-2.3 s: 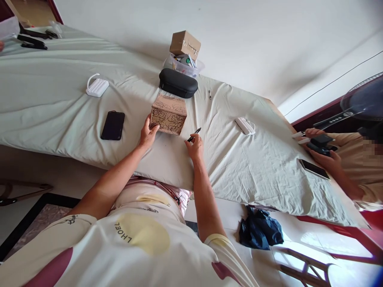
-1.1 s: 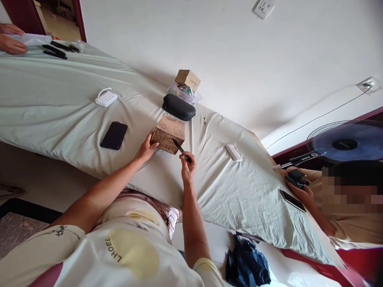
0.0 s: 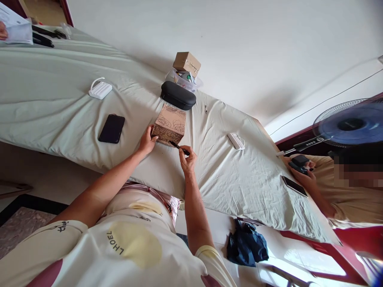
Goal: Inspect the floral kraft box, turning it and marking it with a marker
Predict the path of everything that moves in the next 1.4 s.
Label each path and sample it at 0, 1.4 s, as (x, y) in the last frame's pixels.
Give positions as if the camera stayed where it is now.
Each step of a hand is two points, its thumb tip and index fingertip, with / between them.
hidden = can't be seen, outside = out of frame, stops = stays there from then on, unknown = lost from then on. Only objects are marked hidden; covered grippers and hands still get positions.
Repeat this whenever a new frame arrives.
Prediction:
black marker: (180, 149) (198, 145)
right hand: (180, 148)/(179, 148) (176, 151)/(181, 140)

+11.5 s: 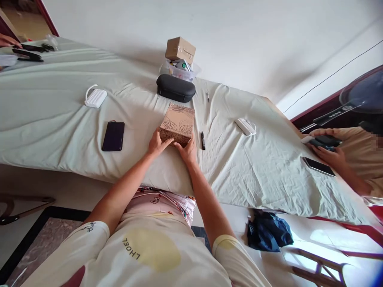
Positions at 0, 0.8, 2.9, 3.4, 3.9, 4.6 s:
right hand: (174, 143)/(190, 132) (182, 141)/(184, 141) (198, 137)/(198, 137) (199, 137)/(199, 139) (200, 138)/(198, 138) (199, 139)/(198, 144)

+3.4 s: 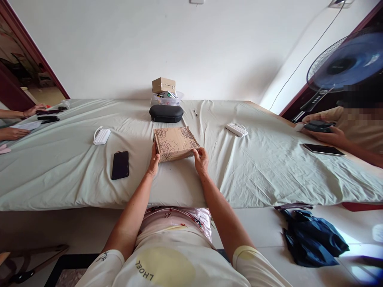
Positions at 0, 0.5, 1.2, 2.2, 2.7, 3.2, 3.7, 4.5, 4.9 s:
right hand: (194, 148)/(195, 150) (194, 149)/(194, 149) (194, 149)/(195, 154) (190, 157)/(192, 153) (194, 151)/(194, 148) (181, 154)/(191, 147) (191, 151)/(194, 146) stops

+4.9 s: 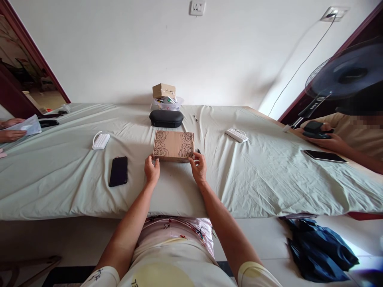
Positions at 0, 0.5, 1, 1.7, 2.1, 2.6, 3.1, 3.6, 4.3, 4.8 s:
floral kraft box: (174, 146) (175, 150) (174, 149) (174, 150) (175, 149) (173, 149) (174, 149) (174, 148) (174, 148) (176, 153)
left hand: (156, 158)/(154, 156) (156, 158)/(155, 158) (156, 159)/(156, 159) (158, 157)/(154, 157) (171, 163)/(153, 153) (164, 159)/(151, 150) (159, 157)/(152, 151) (157, 158)/(154, 158) (162, 158)/(152, 151) (163, 158)/(160, 153)
right hand: (189, 157)/(192, 154) (191, 156)/(193, 153) (186, 160)/(190, 156) (187, 158)/(192, 153) (176, 162)/(195, 150) (187, 158)/(194, 150) (192, 157)/(196, 154) (190, 161)/(192, 159) (190, 158)/(195, 152) (191, 157)/(192, 156)

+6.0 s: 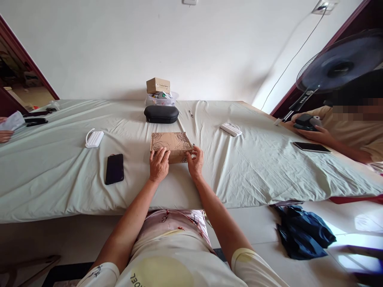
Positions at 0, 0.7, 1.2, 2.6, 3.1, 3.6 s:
left hand: (167, 160)/(170, 151) (170, 160)/(162, 148) (168, 160)/(165, 150) unknown
right hand: (188, 153)/(192, 147) (178, 159)/(180, 161) (173, 163)/(168, 155) (182, 154)/(183, 153) (185, 153)/(186, 152) (179, 159)/(179, 157)

